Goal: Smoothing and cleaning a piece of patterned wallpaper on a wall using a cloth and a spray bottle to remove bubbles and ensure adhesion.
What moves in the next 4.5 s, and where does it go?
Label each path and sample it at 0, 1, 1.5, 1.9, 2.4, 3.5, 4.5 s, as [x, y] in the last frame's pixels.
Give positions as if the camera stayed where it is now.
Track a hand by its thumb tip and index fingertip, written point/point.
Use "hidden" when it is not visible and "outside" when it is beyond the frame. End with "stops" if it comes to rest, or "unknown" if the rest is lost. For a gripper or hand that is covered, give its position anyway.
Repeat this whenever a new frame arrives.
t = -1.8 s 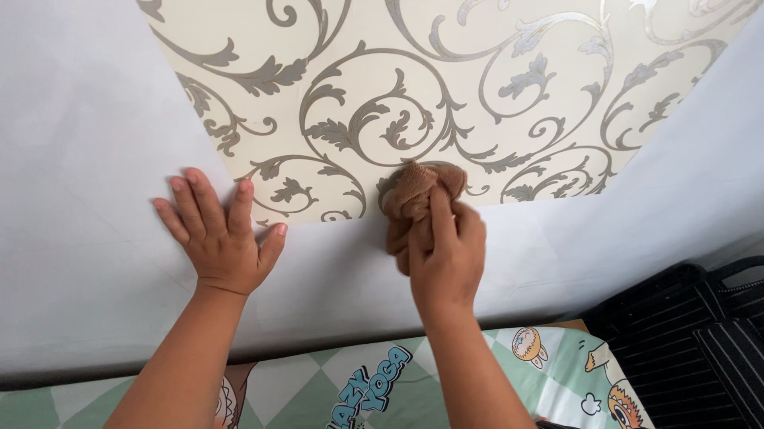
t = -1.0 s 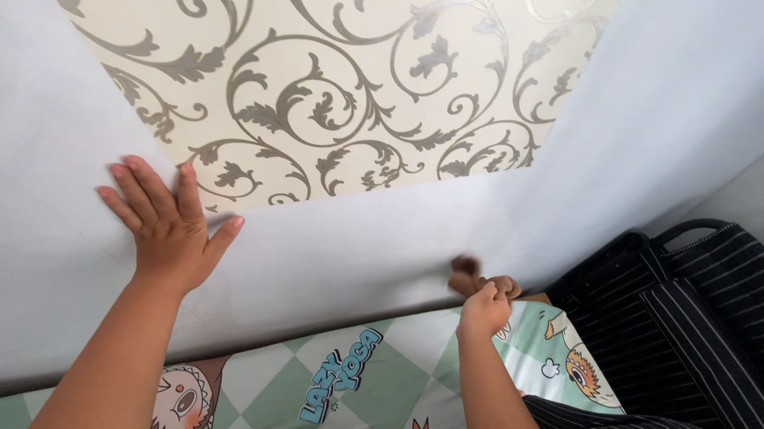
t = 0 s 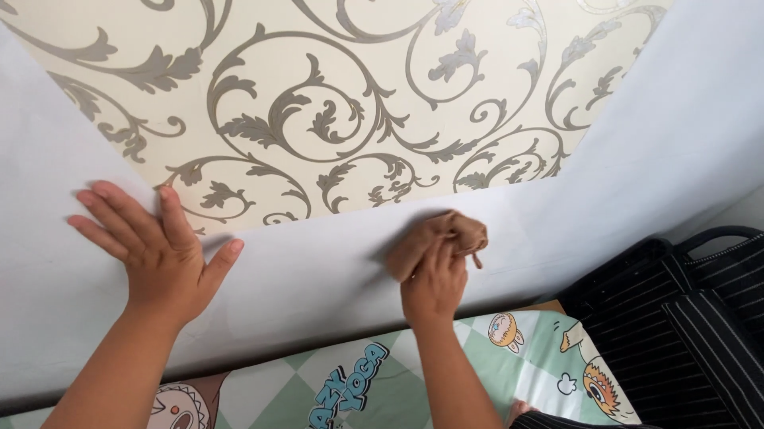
brown cloth: [437, 242] [494, 197] [483, 243] [447, 223] [470, 236] [484, 286] [469, 255]
left hand: [236, 241]/[160, 189] [257, 258]/[189, 216] [252, 261]/[186, 217] [252, 267]/[190, 218] [250, 269]/[194, 219] [249, 271]/[192, 217] [244, 269]/[184, 217]
right hand: [414, 256]/[437, 232] [456, 216]/[541, 179] [467, 237]/[486, 250] [401, 220]/[462, 220] [444, 242]/[492, 221] [496, 274]/[485, 280] [462, 245]/[493, 255]

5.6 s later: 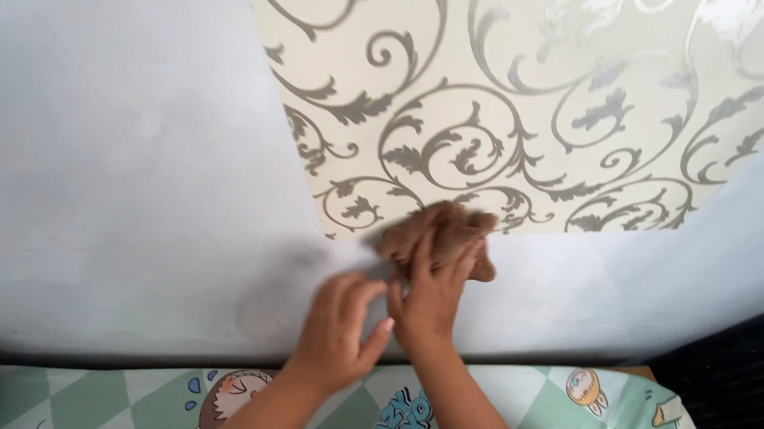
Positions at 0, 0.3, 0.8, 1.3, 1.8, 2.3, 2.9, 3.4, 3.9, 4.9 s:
brown cloth: [438, 238] [371, 231] [389, 247] [306, 239] [355, 288] [374, 274] [371, 289] [359, 242] [366, 267] [379, 296]
left hand: [387, 317]/[376, 284] [360, 301]/[360, 251] [410, 293]/[393, 239] [331, 264]/[318, 228] [368, 297]/[392, 280] [393, 284]/[417, 279] [406, 289]/[411, 277] [390, 248]/[397, 244] [396, 273]/[398, 271] [406, 301]/[411, 302]
right hand: [399, 268]/[430, 226] [369, 282]/[380, 226] [487, 298]/[481, 293] [474, 246]/[469, 206] [470, 251]/[469, 209] stops

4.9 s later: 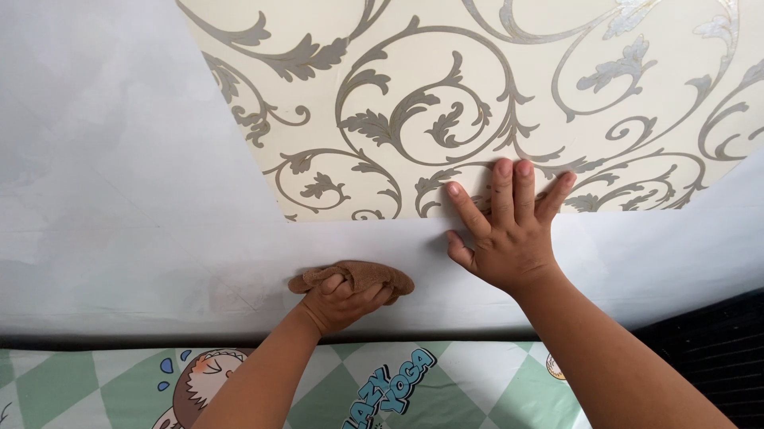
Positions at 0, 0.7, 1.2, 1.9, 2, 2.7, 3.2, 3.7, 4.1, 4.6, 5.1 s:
brown cloth: [352, 280] [352, 299] [362, 244] [399, 265] [401, 268] [405, 297] [392, 303] [293, 226] [311, 240] [325, 269] [333, 290]
left hand: [382, 285]/[387, 286] [366, 319]/[361, 315] [377, 259]/[392, 254] [422, 275]/[440, 269] [421, 278]/[440, 273] [429, 314]/[453, 304] [383, 324]/[393, 320] [315, 230]/[325, 233] [334, 245]/[340, 244] [334, 287]/[356, 276] [344, 307]/[365, 297]

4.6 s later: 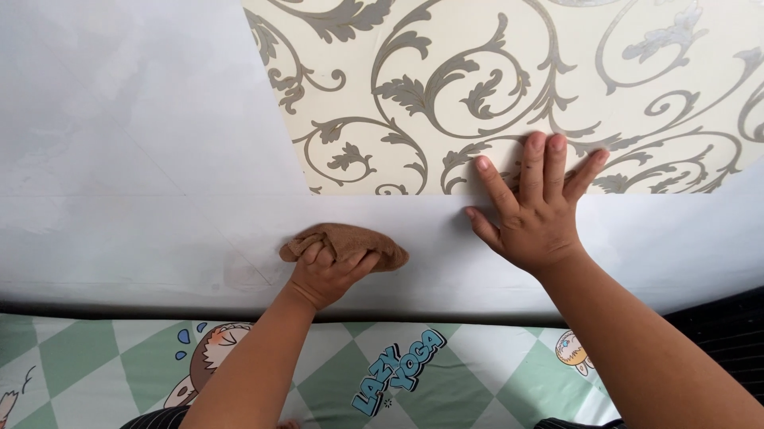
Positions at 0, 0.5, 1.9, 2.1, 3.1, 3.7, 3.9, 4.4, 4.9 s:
brown cloth: [344, 245] [350, 268] [363, 223] [405, 288] [521, 196] [491, 221] [495, 211] [496, 241] [493, 215]
left hand: [352, 264]/[375, 253] [361, 284]/[381, 275] [368, 230]/[382, 240] [398, 279]/[424, 241] [361, 236]/[352, 181] [370, 229]/[354, 175] [370, 241]/[355, 175] [378, 243]/[354, 176] [388, 236]/[355, 177]
right hand: [463, 213]/[479, 164] [462, 211]/[478, 165] [465, 226]/[470, 160] [465, 255]/[472, 167] [466, 204]/[485, 207] [451, 246]/[468, 240] [497, 216]/[531, 188] [461, 231]/[467, 223] [479, 214]/[475, 210]

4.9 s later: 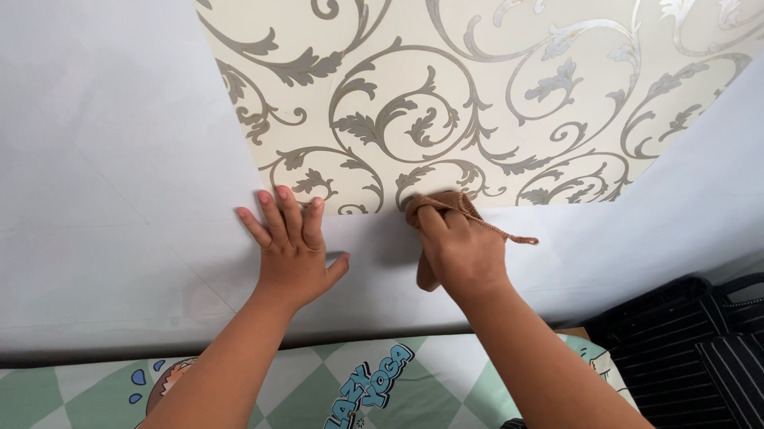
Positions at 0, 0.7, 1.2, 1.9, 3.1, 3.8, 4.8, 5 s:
brown cloth: [443, 226] [440, 236] [444, 230] [428, 276] [435, 263] [485, 267] [441, 272] [438, 279]
left hand: [351, 252]/[317, 198] [350, 251]/[317, 198] [345, 257]/[317, 196] [351, 254]/[317, 197] [329, 259]/[321, 198] [337, 253]/[319, 197] [334, 259]/[318, 198] [334, 260]/[319, 198]
right hand: [431, 227]/[427, 223] [436, 234]/[429, 207] [443, 224]/[444, 198] [460, 242]/[463, 252] [450, 250]/[465, 260] [468, 268]/[493, 268] [409, 291]/[423, 288] [409, 303]/[422, 300]

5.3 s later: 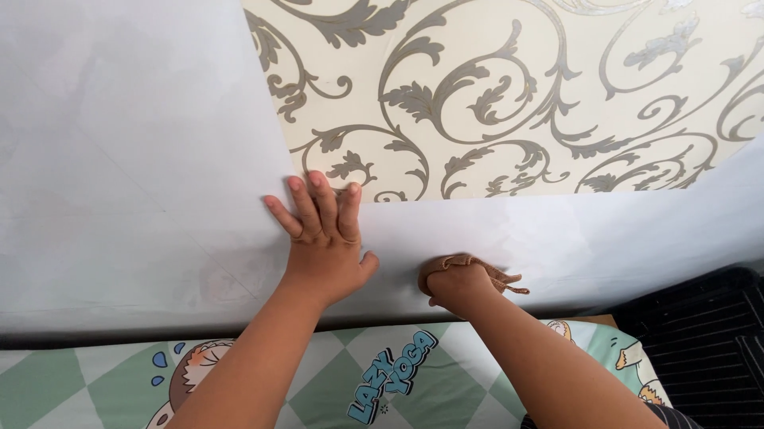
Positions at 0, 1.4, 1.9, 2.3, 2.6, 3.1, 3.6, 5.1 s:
brown cloth: [463, 274] [711, 174] [645, 140] [581, 195] [595, 178] [617, 166] [583, 203] [574, 193]
left hand: [361, 249]/[354, 184] [390, 255]/[346, 186] stops
right hand: [434, 301]/[444, 297] [698, 150]/[727, 148] [616, 164]/[606, 154] [560, 202]/[557, 203] [572, 188]/[573, 165] [582, 172]/[584, 130] [597, 183]/[599, 147] [570, 193]/[600, 142]

